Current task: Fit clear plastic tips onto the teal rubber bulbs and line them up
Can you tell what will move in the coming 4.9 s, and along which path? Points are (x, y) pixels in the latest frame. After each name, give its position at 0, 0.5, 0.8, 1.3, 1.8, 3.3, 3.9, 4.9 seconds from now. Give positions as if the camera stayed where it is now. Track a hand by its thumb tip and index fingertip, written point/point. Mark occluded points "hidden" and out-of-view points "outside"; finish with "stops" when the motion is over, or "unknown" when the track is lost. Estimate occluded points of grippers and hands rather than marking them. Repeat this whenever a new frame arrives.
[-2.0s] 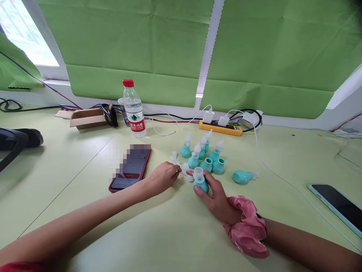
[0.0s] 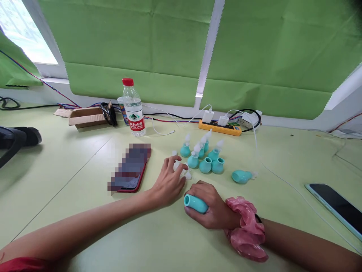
teal rubber bulb: (196, 203) (206, 192) (237, 182) (234, 156) (229, 159) stops
teal rubber bulb: (241, 176) (241, 176) (241, 176) (241, 176) (241, 176) (217, 179) (208, 180) (197, 186)
clear plastic tip: (254, 175) (254, 175) (254, 175) (254, 175) (254, 175) (195, 186) (189, 177) (188, 170)
left hand: (183, 178)/(188, 171) (189, 188)/(194, 170) (187, 186)/(194, 172) (188, 187)/(195, 175) (187, 187)/(194, 174) (193, 191)/(185, 191) (184, 169)/(178, 178) (185, 174)/(184, 182)
right hand: (187, 208)/(188, 204) (200, 199)/(197, 195) (235, 199)/(224, 190) (232, 161)/(229, 156) (239, 162)/(236, 155) (213, 195)/(204, 176) (194, 184)/(194, 175) (193, 177)/(196, 177)

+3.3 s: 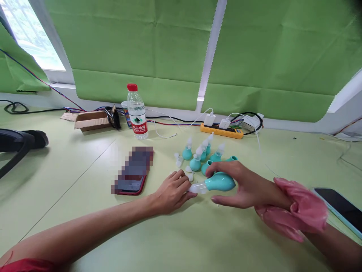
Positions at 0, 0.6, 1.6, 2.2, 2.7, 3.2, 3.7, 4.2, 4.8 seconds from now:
teal rubber bulb: (220, 182) (211, 183) (200, 189) (202, 183) (202, 183) (201, 188) stops
clear plastic tip: (198, 188) (192, 180) (191, 173) stops
left hand: (196, 194)/(188, 194) (187, 172)/(180, 181) (188, 177)/(187, 185) (191, 179)/(194, 179) (191, 178)/(192, 180) (191, 179)/(190, 179) (190, 177)/(191, 179) (191, 178)/(191, 181) (191, 179)/(194, 176)
right hand: (216, 198)/(207, 179) (197, 186)/(197, 178) (196, 180)/(199, 180) (193, 185)/(199, 179) (193, 184)/(199, 180) (193, 183)/(199, 179) (195, 182)/(202, 182) (196, 183)/(202, 182) (196, 179)/(201, 181)

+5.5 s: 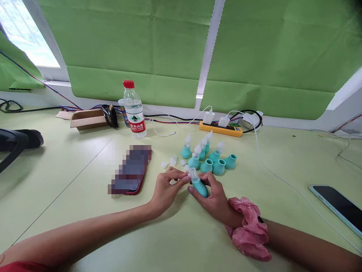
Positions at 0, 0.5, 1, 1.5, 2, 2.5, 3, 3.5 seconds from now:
teal rubber bulb: (200, 187) (200, 187) (200, 189) (201, 190) (199, 190) (202, 189) (201, 189) (199, 199)
clear plastic tip: (193, 175) (194, 174) (194, 174) (194, 174) (193, 174) (195, 174) (187, 180) (183, 191)
left hand: (191, 179)/(193, 177) (191, 179)/(190, 176) (191, 176)/(192, 176) (189, 174)/(192, 175) (189, 177)/(192, 179) (187, 178)/(188, 184) (181, 170)/(181, 172) (193, 185)/(180, 198)
right hand: (191, 189)/(197, 183) (192, 186)/(199, 183) (193, 186)/(200, 183) (194, 186)/(201, 183) (193, 186)/(200, 184) (195, 184)/(202, 183) (190, 191)/(191, 181) (188, 203)/(190, 199)

